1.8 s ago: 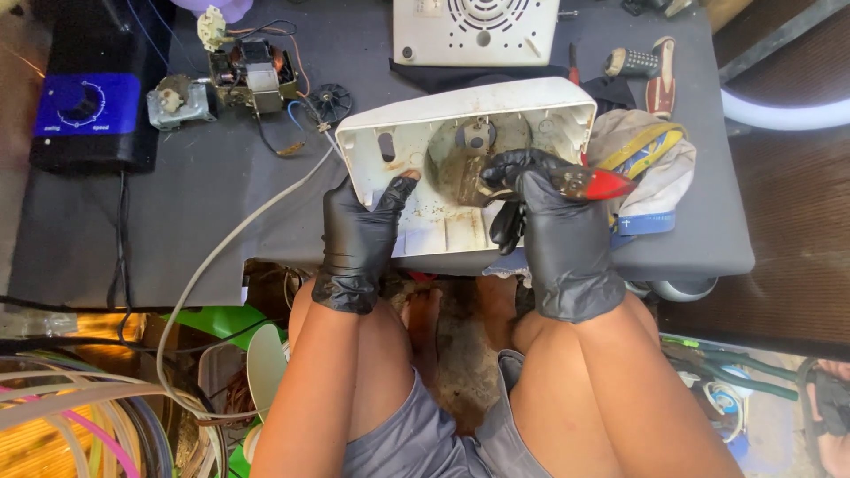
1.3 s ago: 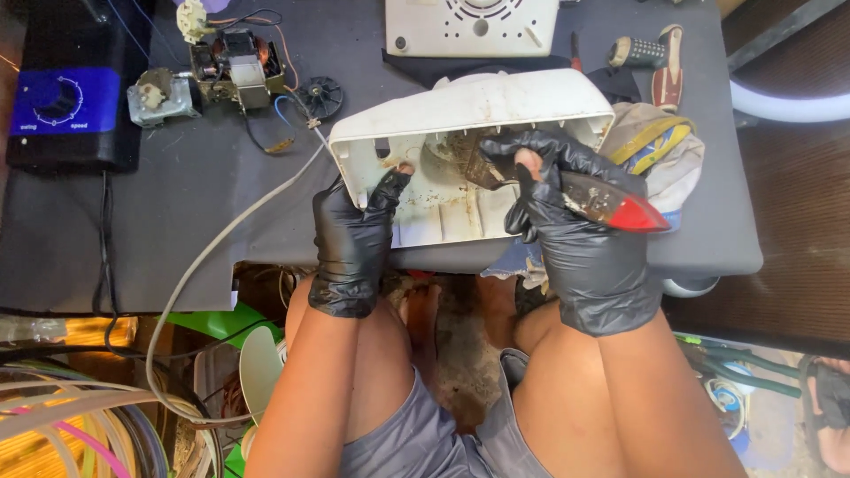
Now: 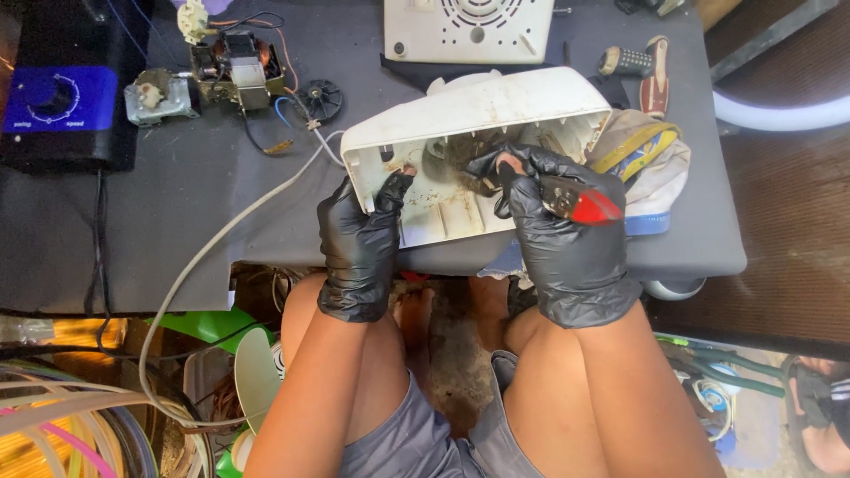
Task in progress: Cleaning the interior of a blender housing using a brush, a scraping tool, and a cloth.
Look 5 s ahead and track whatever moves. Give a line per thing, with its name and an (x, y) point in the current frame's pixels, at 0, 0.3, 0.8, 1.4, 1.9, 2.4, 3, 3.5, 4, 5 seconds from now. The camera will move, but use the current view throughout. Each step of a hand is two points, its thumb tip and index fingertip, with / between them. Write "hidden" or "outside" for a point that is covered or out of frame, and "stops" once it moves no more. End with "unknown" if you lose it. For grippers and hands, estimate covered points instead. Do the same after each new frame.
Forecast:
white plastic blender housing: (471, 149) (469, 142) (473, 146) (472, 144) (472, 145) (474, 147) (468, 145) (467, 145) (454, 145) (450, 150)
paintbrush with red-tipped handle: (538, 183) (486, 189) (523, 186) (515, 188) (550, 177) (565, 179) (580, 184) (558, 196) (533, 168) (518, 176)
left hand: (404, 167)/(394, 160) (410, 158)/(394, 161) (407, 159)/(399, 158) (416, 162)/(393, 153) (413, 158)/(394, 158) (410, 158)/(396, 164) (409, 170)/(391, 153) (406, 169)/(388, 156) (397, 167)/(379, 144) (394, 161)/(338, 139)
right hand: (502, 163)/(493, 165) (484, 166)/(474, 172) (493, 176)/(476, 189) (504, 164)/(481, 180) (505, 190)/(487, 201) (520, 187)/(506, 197) (551, 163)/(545, 179) (534, 173)/(525, 197) (506, 150)/(487, 151) (521, 177)/(516, 155)

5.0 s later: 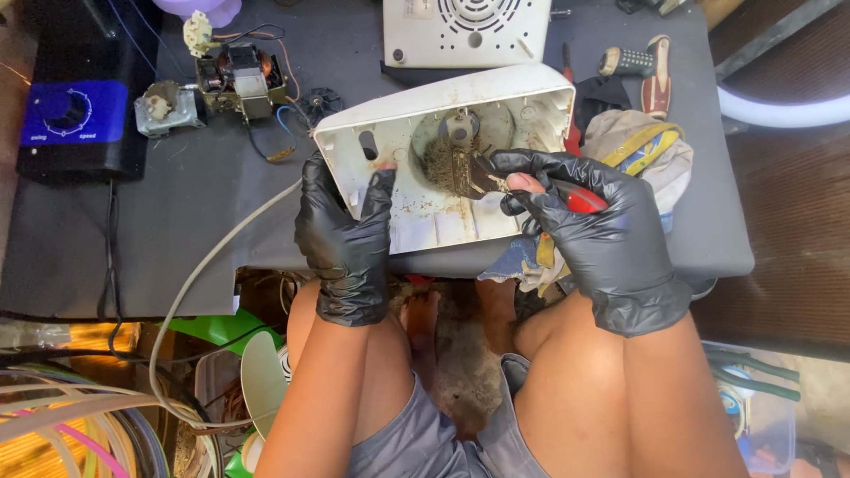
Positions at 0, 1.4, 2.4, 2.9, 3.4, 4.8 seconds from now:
paintbrush with red-tipped handle: (511, 182) (484, 207) (487, 206) (493, 207) (486, 210) (485, 206)
left hand: (391, 168)/(337, 148) (470, 226)/(467, 205) (450, 209)/(448, 201) (442, 205)/(427, 174) (435, 211)/(439, 179) (443, 215)/(434, 192)
right hand: (514, 183)/(509, 161) (471, 213)/(475, 181) (475, 227)/(477, 183) (479, 236)/(479, 188) (467, 233)/(471, 202) (466, 225)/(467, 191)

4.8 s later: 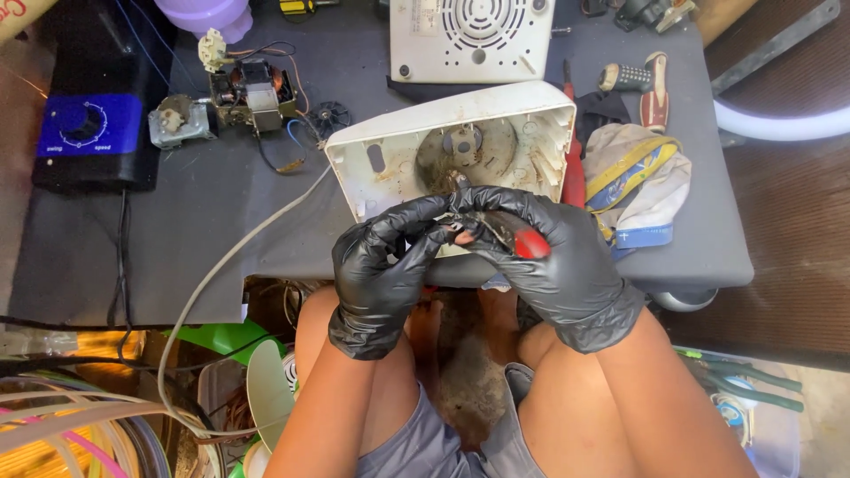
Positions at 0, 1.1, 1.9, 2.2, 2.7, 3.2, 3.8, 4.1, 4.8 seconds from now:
paintbrush with red-tipped handle: (489, 215) (516, 205) (486, 214) (484, 214) (498, 208) (511, 216) (537, 218) (520, 193) (543, 216)
left hand: (448, 224)/(439, 202) (325, 208)/(356, 213) (328, 207)/(353, 217) (317, 192)/(350, 202) (381, 180)/(367, 167) (375, 186)/(362, 173) (399, 191)/(392, 171) (375, 187)/(379, 161) (390, 191)/(381, 162)
right hand: (470, 234)/(471, 200) (508, 208)/(490, 201) (468, 226)/(463, 209) (469, 232)/(467, 209) (472, 227)/(483, 201) (465, 230)/(475, 202) (504, 224)/(486, 230) (515, 226)/(502, 194) (533, 198)/(522, 238)

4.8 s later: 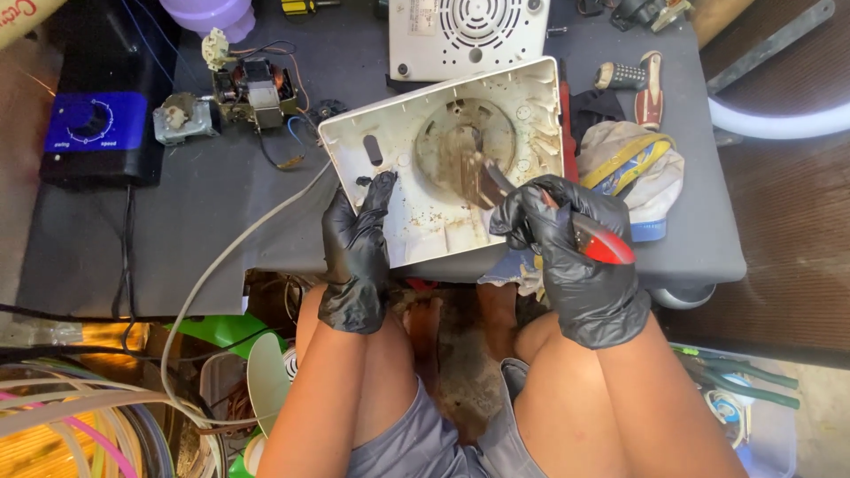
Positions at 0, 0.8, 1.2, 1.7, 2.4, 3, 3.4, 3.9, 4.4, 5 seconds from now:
white plastic blender housing: (446, 159) (452, 164) (469, 165) (477, 165) (478, 162) (468, 151) (469, 164) (463, 154) (415, 119) (427, 134)
paintbrush with red-tipped handle: (531, 210) (534, 218) (539, 216) (508, 200) (530, 201) (568, 209) (579, 211) (577, 208) (599, 207) (555, 196)
left hand: (386, 188)/(378, 159) (398, 185)/(373, 159) (400, 176)/(379, 164) (388, 193)/(363, 179) (407, 191)/(383, 172) (385, 200)/(386, 158) (378, 199)/(386, 152) (377, 194)/(378, 157) (366, 172)/(351, 154) (373, 180)/(361, 160)
right hand: (521, 192)/(512, 232) (503, 217)/(520, 202) (505, 206)/(522, 188) (493, 195)/(509, 172) (508, 196)/(525, 173) (563, 198)/(578, 140) (591, 185)/(605, 131) (575, 189)/(591, 138) (606, 182)/(600, 177) (549, 206)/(540, 190)

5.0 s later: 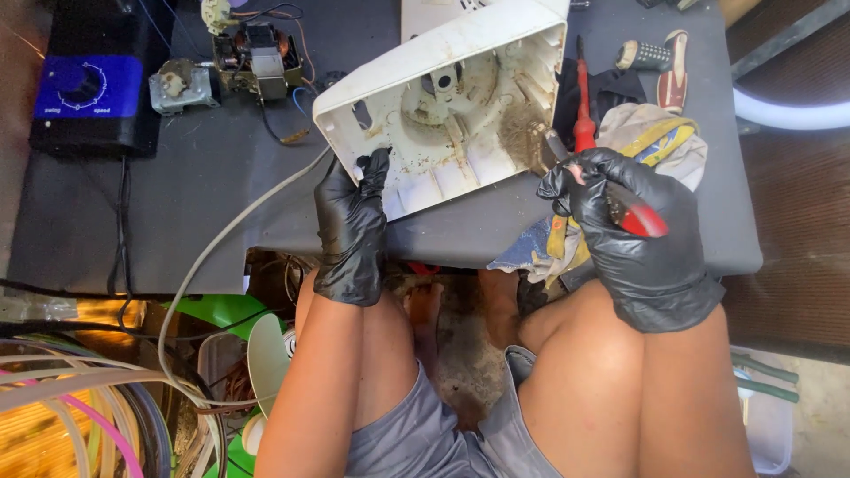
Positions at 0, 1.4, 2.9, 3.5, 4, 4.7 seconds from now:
white plastic blender housing: (445, 106) (479, 125) (457, 115) (468, 119) (468, 122) (476, 121)
paintbrush with red-tipped handle: (582, 175) (498, 189) (574, 182) (547, 177) (504, 200) (505, 199)
left hand: (383, 155)/(371, 133) (394, 161)/(391, 153) (389, 156)/(375, 143) (394, 158)/(385, 151) stops
right hand: (576, 185)/(564, 170) (499, 186)/(486, 190) (582, 157)/(576, 157) (551, 171)/(553, 207) (502, 203)/(490, 201) (496, 214)/(491, 183)

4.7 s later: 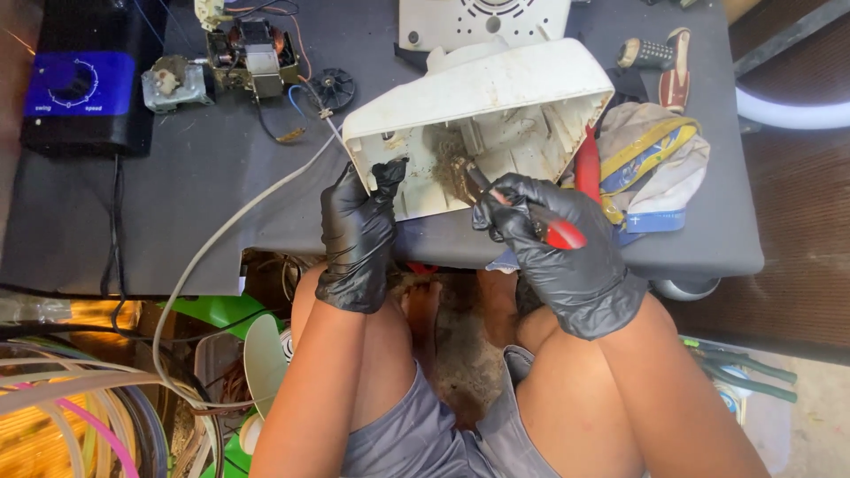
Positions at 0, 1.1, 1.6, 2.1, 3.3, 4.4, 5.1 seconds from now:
white plastic blender housing: (475, 122) (500, 126) (505, 127) (497, 126) (480, 119) (466, 118) (477, 113)
paintbrush with red-tipped handle: (505, 202) (521, 211) (490, 195) (501, 193) (519, 196) (510, 199) (495, 184)
left hand: (393, 148)/(383, 150) (399, 167)/(400, 154) (409, 179)/(408, 165) (404, 175)/(403, 157) (405, 162)/(397, 148) (421, 168)/(398, 139) (443, 184)/(398, 145)
right hand: (496, 217)/(491, 186) (497, 198)/(511, 218) (490, 188)/(501, 186) (479, 165)/(477, 138) (515, 192)/(507, 185) (511, 202)/(489, 207) (460, 199)/(456, 180)

